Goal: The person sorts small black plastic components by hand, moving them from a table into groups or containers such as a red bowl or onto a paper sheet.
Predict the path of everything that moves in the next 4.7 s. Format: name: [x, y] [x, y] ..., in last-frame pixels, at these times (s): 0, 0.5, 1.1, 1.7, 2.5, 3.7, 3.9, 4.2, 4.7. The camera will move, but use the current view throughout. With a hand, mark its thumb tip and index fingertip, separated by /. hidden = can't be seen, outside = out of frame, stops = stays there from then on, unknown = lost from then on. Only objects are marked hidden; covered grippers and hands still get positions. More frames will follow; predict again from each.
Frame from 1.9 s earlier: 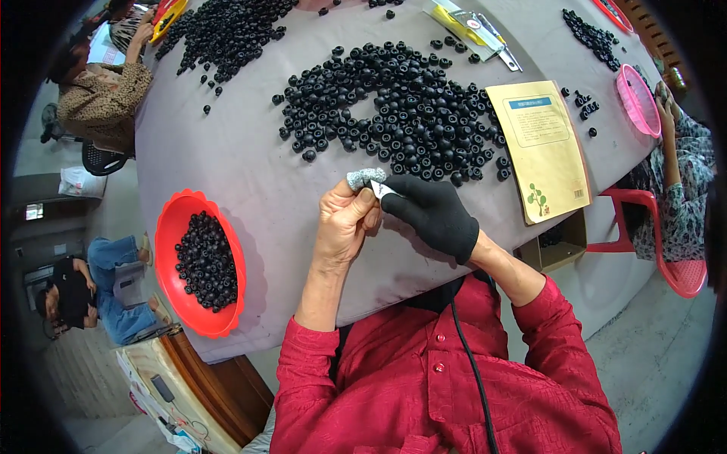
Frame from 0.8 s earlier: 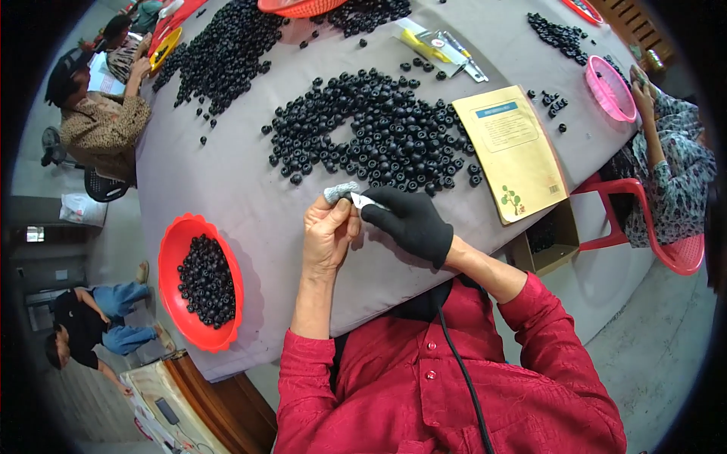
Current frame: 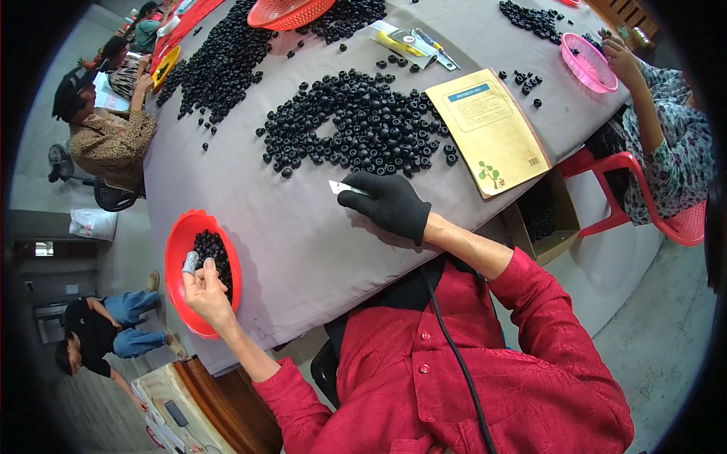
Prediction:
small blade with white wrapped handle: [343, 188] [356, 164] [355, 169] [355, 171] [364, 166] [347, 187] stops
left hand: [207, 260]/[204, 256] [334, 186]/[327, 174] [350, 178]/[347, 172] [350, 182]/[348, 173] [344, 179]/[349, 177] [335, 184]/[339, 172] [333, 183]/[339, 172] stops
right hand: [342, 202]/[342, 190] [361, 175]/[357, 169] [359, 182]/[353, 173] [358, 183]/[353, 173] [359, 180]/[361, 164] [352, 198]/[346, 178] [352, 201]/[344, 181] [353, 200]/[347, 182] [353, 204]/[348, 188]

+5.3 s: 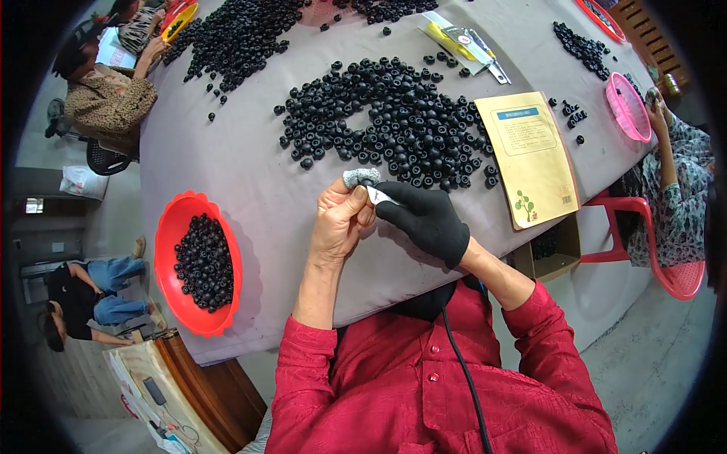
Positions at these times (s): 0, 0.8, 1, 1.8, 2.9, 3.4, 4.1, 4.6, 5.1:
small blade with white wrapped handle: [378, 195] [390, 180] [388, 181] [385, 188] [405, 174] [397, 179] [390, 186] [392, 186] [380, 200]
small black plastic cap: [365, 183] [356, 184] [288, 239] hidden hidden hidden hidden hidden hidden
small black plastic cap: [307, 163] [307, 163] [307, 163] [307, 163] [307, 163] [306, 163] [377, 194] [375, 193] [365, 186]
left hand: [362, 186]/[372, 175] [356, 190]/[362, 187] [289, 242]/[285, 231] outside [285, 330]/[281, 334] [313, 163]/[304, 157] [379, 198]/[381, 186] [375, 199]/[378, 189] [363, 189]/[369, 182]
right hand: [384, 210]/[376, 187] [394, 196]/[390, 180] [391, 199]/[388, 180] [388, 203]/[386, 187] [400, 189]/[398, 174] [397, 194]/[395, 179] [387, 201]/[385, 190] [389, 199]/[385, 188] [382, 213]/[376, 190]

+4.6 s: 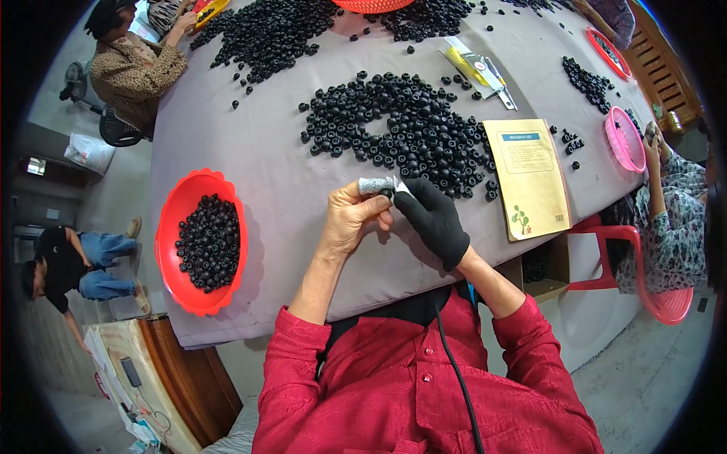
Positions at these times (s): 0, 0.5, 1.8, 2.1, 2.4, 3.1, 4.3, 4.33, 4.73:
small blade with white wrapped handle: [402, 188] [390, 201] [386, 201] [386, 202] [385, 203] [415, 177] [418, 188] stops
left hand: [385, 199]/[389, 190] [375, 189]/[381, 184] [377, 193]/[386, 189] [378, 195]/[388, 188] [378, 196]/[387, 190] [376, 193]/[385, 186] [175, 233]/[195, 212] [178, 230]/[198, 208] [367, 185]/[368, 182]
right hand: [399, 200]/[395, 191] [391, 212]/[387, 191] [389, 216]/[383, 198] [389, 219]/[383, 197] [388, 217]/[382, 198] [413, 187]/[408, 186] [403, 197]/[404, 187] [403, 197]/[404, 187] [410, 192]/[410, 188]

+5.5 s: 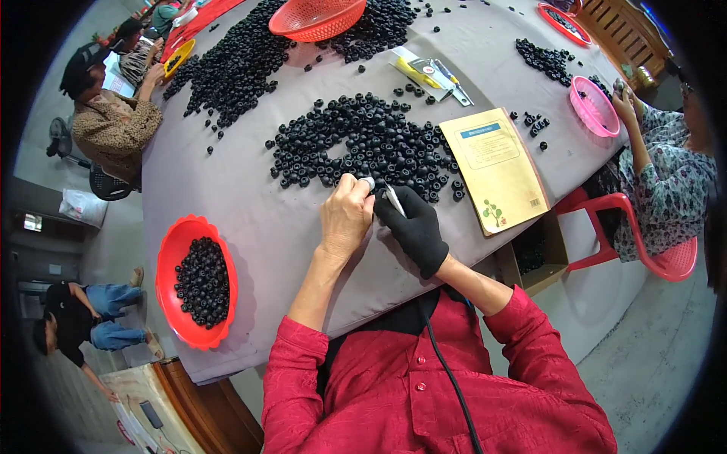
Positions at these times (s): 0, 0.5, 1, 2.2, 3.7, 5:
small blade with white wrapped handle: [394, 200] [389, 203] [383, 209] [361, 220] stops
small black plastic cap: [374, 191] [363, 213] [366, 217] [350, 210] [348, 214] [337, 224]
left hand: [369, 196]/[364, 190] [353, 210]/[358, 205] [359, 215]/[366, 214] [346, 213]/[350, 203] [347, 217]/[353, 205] [333, 229]/[336, 218]
right hand: [381, 203]/[380, 198] [372, 211]/[377, 206] [369, 217]/[372, 206] [363, 236]/[356, 212] [362, 231]/[356, 216] [357, 227]/[358, 213]

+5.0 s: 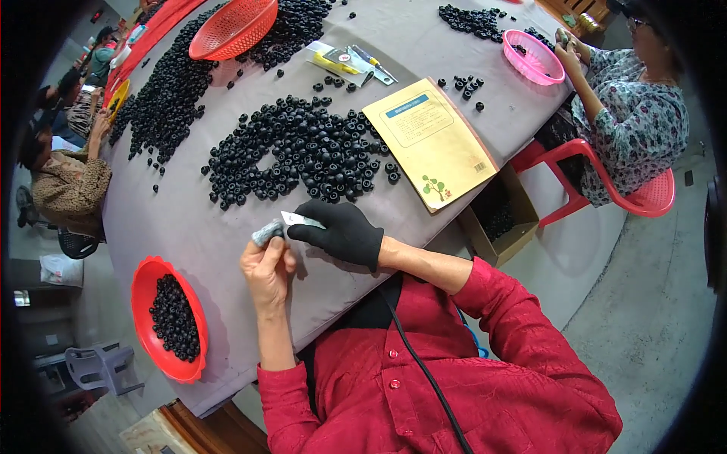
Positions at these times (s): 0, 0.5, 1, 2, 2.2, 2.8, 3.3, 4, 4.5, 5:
small blade with white wrapped handle: [298, 220] [300, 222] [413, 217] [500, 157] [505, 161] [437, 178] [428, 176] [434, 183] [386, 184] [345, 102]
yellow notebook: [431, 143] [431, 143] [431, 143] [429, 138] [431, 140] [436, 133] stops
pile of black plastic caps: [295, 151] [295, 151] [295, 151] [295, 151] [295, 151] [295, 151] [297, 149] [286, 149] [282, 152] [275, 151]
left hand: [276, 240]/[277, 228] [180, 296]/[172, 292] [380, 237]/[379, 227] [431, 194]/[421, 173] [431, 191]/[421, 172] [404, 184]/[412, 175] [391, 159]/[392, 151] [375, 150]/[376, 136] [347, 157]/[345, 149] [333, 208]/[313, 183]
right hand: [296, 233]/[297, 218] [297, 238]/[299, 220] [402, 224]/[405, 209] [489, 159]/[488, 160] [491, 161]/[494, 157] [427, 183]/[432, 168] [415, 182]/[423, 166] [422, 187]/[429, 174] [378, 193]/[382, 180] [343, 111]/[345, 101]

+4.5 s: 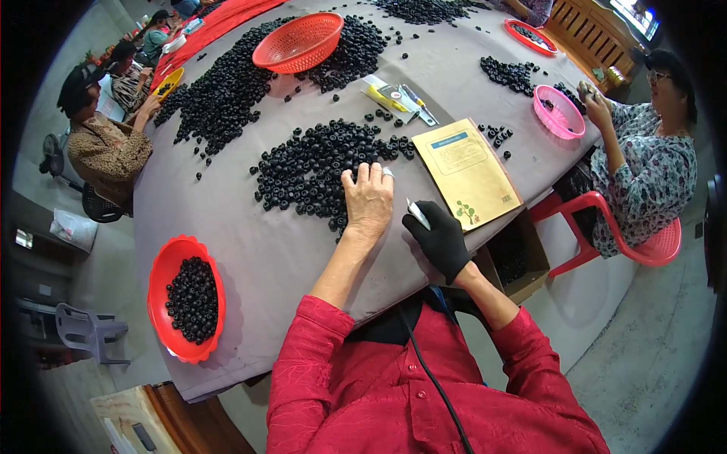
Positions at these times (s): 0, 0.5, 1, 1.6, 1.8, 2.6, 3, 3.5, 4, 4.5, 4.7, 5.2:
small blade with white wrapped handle: [417, 213] [391, 136] [356, 142] [358, 113] [359, 114] [299, 141] [309, 110] [298, 123] [299, 147] [341, 141] [373, 126] [377, 143]
pile of black plastic caps: [326, 170] [320, 169] [317, 173] [320, 182] [321, 182] [317, 192] [320, 190] [324, 196] [313, 193] stops
left hand: [384, 185]/[384, 177] [367, 227]/[353, 202] [353, 236]/[335, 210] [346, 232]/[330, 219] [345, 231]/[330, 218] [331, 227]/[321, 216] [330, 229]/[323, 219] [330, 231]/[324, 223] [329, 229]/[324, 223] stops
right hand: [409, 220]/[414, 210] [388, 144]/[391, 135] [357, 147]/[357, 138] [359, 120]/[361, 113] [360, 121]/[362, 113] [302, 145]/[299, 137] [313, 116]/[313, 112] [298, 132]/[298, 126] [306, 149]/[301, 145] [346, 144]/[345, 137] [375, 130]/[376, 125] [376, 147]/[377, 140]

